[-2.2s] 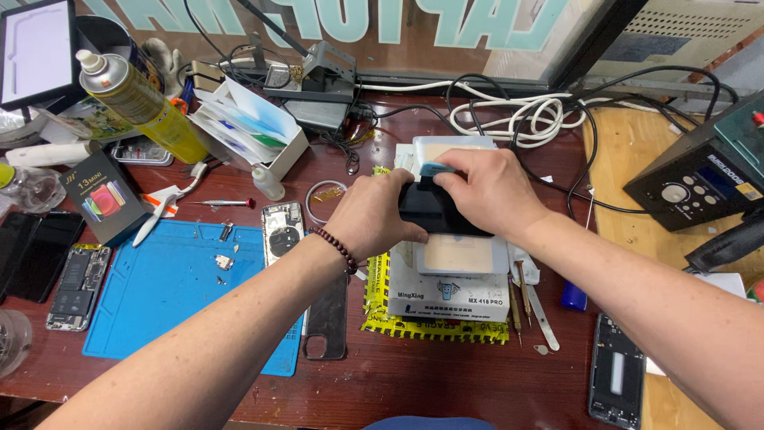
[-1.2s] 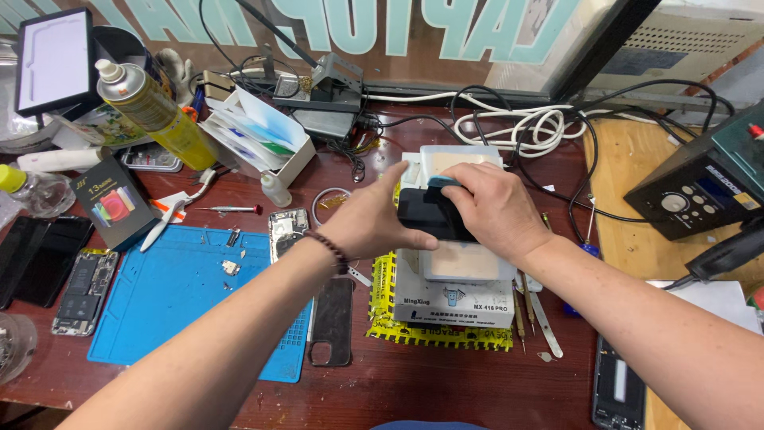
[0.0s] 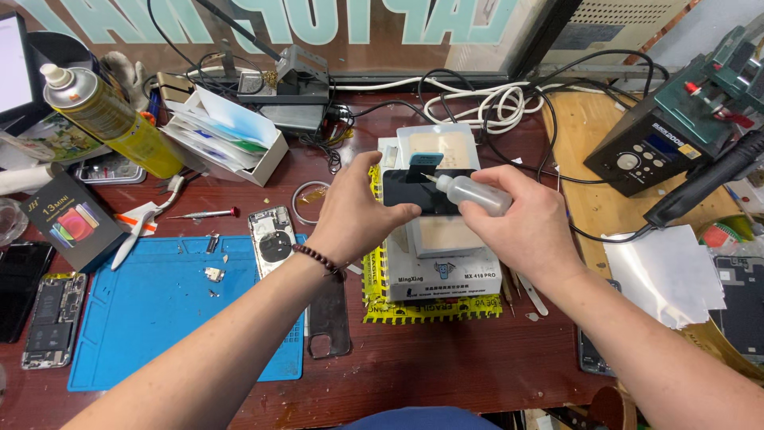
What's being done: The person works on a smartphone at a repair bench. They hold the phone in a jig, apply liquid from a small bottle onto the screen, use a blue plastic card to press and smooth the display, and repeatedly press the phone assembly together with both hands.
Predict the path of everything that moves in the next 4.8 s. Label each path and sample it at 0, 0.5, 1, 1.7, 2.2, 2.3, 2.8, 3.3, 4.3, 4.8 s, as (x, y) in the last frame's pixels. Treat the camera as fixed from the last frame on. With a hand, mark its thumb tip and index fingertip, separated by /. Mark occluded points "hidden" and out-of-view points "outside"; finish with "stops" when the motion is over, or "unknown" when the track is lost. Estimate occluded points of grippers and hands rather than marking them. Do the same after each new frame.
blue plastic pry card: (425, 162) (425, 162) (425, 162) (425, 162) (425, 162) (425, 162) (417, 161) (397, 158) (391, 160) (400, 149)
small translucent dropper bottle: (475, 193) (470, 191) (422, 198) (228, 191) stops
left hand: (417, 212)/(376, 150) (414, 212)/(385, 169) (397, 195)/(394, 196) (238, 201)/(205, 176) (389, 183)/(379, 172) (408, 192)/(384, 166) (419, 218)/(384, 166) (418, 219)/(388, 173) (424, 220)/(390, 169) (425, 218)/(392, 169)
right hand: (464, 201)/(474, 176) (461, 199)/(471, 180) (420, 214)/(421, 190) (477, 174)/(478, 153) (491, 168)/(494, 150) (471, 169)/(470, 143) (428, 168)/(426, 162) (408, 170)/(407, 161) (410, 169)/(396, 156) (407, 159)/(397, 149)

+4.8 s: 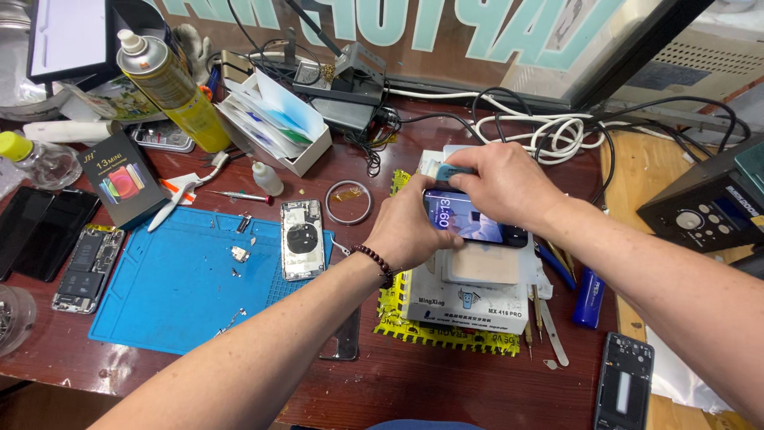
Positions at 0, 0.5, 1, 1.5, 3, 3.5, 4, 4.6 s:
blue plastic pry card: (451, 173) (461, 187) (466, 177) (461, 183) (498, 189) (507, 189) (502, 191) (500, 198)
left hand: (461, 245)/(436, 188) (459, 246)/(433, 190) (458, 246)/(435, 189) (458, 245)/(433, 189) (454, 245)/(428, 186) (476, 246)/(472, 179) (476, 253)/(473, 200) (475, 254)/(471, 200)
right hand: (454, 181)/(445, 168) (477, 192)/(465, 182) (471, 185)/(461, 174) (473, 188)/(467, 177) (508, 193)/(504, 184) (531, 190)/(509, 169) (511, 191)/(503, 179) (509, 204)/(502, 191)

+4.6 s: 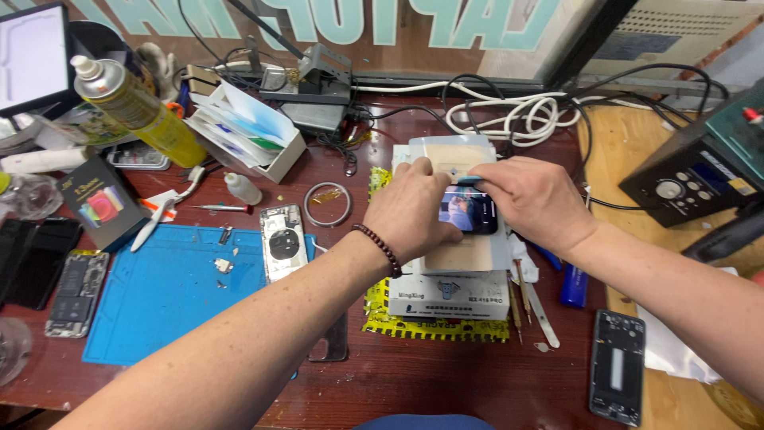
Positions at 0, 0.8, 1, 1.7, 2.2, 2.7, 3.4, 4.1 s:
black smartphone: (460, 210) (459, 208) (458, 210) (454, 205) (438, 209) (447, 210) (433, 208) (441, 207)
blue plastic pry card: (469, 182) (469, 176) (466, 179) (450, 164) (432, 177) (432, 166) (415, 166) (434, 174)
left hand: (455, 241)/(447, 187) (451, 242)/(445, 186) (451, 242)/(440, 188) (450, 240)/(430, 188) (429, 239)/(407, 192) (427, 239)/(406, 190) (426, 235)/(403, 193) (425, 234)/(400, 193)
right hand: (484, 187)/(476, 175) (480, 182)/(474, 170) (476, 184)/(470, 173) (456, 170)/(455, 158) (441, 183)/(438, 174) (437, 174)/(436, 159) (420, 175)/(418, 164) (444, 179)/(442, 170)

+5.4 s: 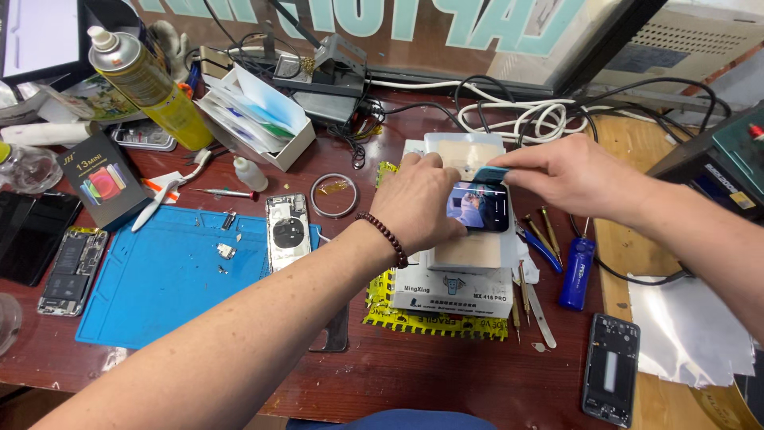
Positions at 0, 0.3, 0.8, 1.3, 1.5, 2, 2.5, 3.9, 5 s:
black smartphone: (468, 205) (469, 206) (467, 208) (466, 207) (466, 206) (442, 193) (441, 213) (443, 213) (437, 205)
blue plastic pry card: (489, 176) (489, 170) (490, 175) (498, 169) (551, 173) (535, 235) (508, 186) (485, 184) (482, 158)
left hand: (456, 233)/(448, 186) (454, 235)/(448, 190) (451, 236)/(444, 187) (450, 238)/(453, 183) (448, 237)/(453, 179) (448, 185)/(443, 186) (458, 222)/(422, 175) (459, 236)/(427, 180) (458, 210)/(418, 173)
right hand: (511, 178)/(493, 162) (499, 170)/(489, 161) (495, 179)/(489, 167) (502, 167)/(499, 159) (543, 178)/(536, 176) (526, 237)/(514, 234) (502, 185)/(500, 171) (479, 189)/(478, 175) (499, 229)/(506, 213)

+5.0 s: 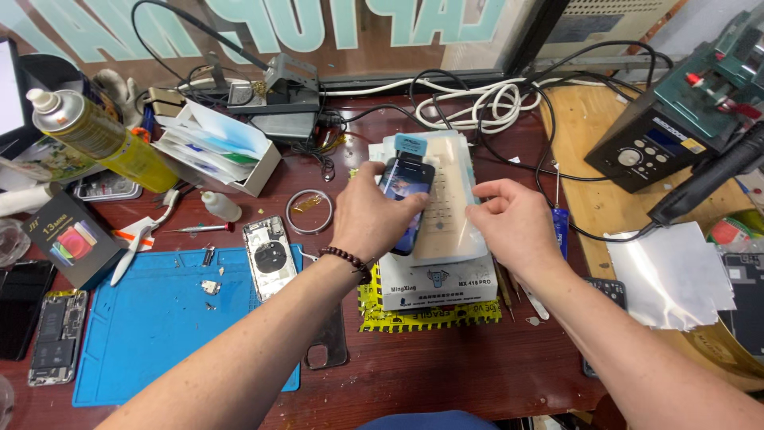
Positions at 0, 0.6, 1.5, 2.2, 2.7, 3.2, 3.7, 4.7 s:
black smartphone: (403, 197) (431, 182) (441, 199) (441, 199) (428, 192) (420, 189) (422, 189) (430, 195)
small translucent dropper bottle: (220, 205) (220, 205) (226, 207) (326, 202) (494, 177) (461, 165) (457, 162) (225, 201)
left hand: (425, 199)/(383, 170) (433, 194)/(404, 176) (247, 223)/(223, 215) (335, 198)/(330, 200) (456, 216)/(400, 192) (442, 222)/(396, 189) (447, 224)/(397, 190) (249, 207)/(232, 197)
right hand: (469, 210)/(474, 194) (466, 206)/(471, 195) (482, 212)/(487, 192) (464, 207)/(468, 178) (471, 183)/(483, 157) (449, 174)/(460, 152) (445, 169)/(455, 147) (393, 199)/(392, 176)

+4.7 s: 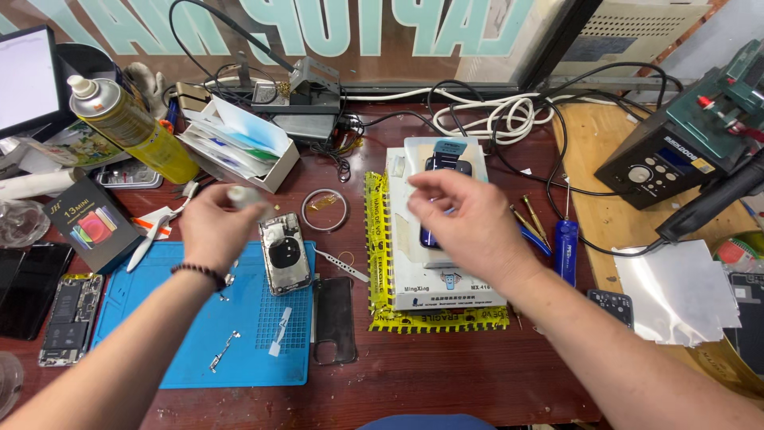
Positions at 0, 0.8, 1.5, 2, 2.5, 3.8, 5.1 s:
black smartphone: (444, 201) (444, 201) (450, 191) (450, 191) (453, 185) (442, 198) (441, 209)
blue plastic pry card: (449, 150) (452, 150) (438, 146) (439, 144) (439, 152) (513, 176) (467, 181)
small translucent dropper bottle: (246, 198) (221, 194) stops
left hand: (266, 205)/(250, 195) (272, 212)/(258, 202) (461, 204)/(421, 174) (461, 203)/(422, 175) (460, 199)/(423, 174) (406, 199)/(393, 179) (424, 238)/(397, 200)
right hand: (411, 205)/(410, 182) (464, 158)/(454, 131) (437, 151)/(434, 140) (440, 149)/(437, 141) (445, 158)/(447, 152) (508, 185)/(507, 176) (472, 187)/(469, 178)

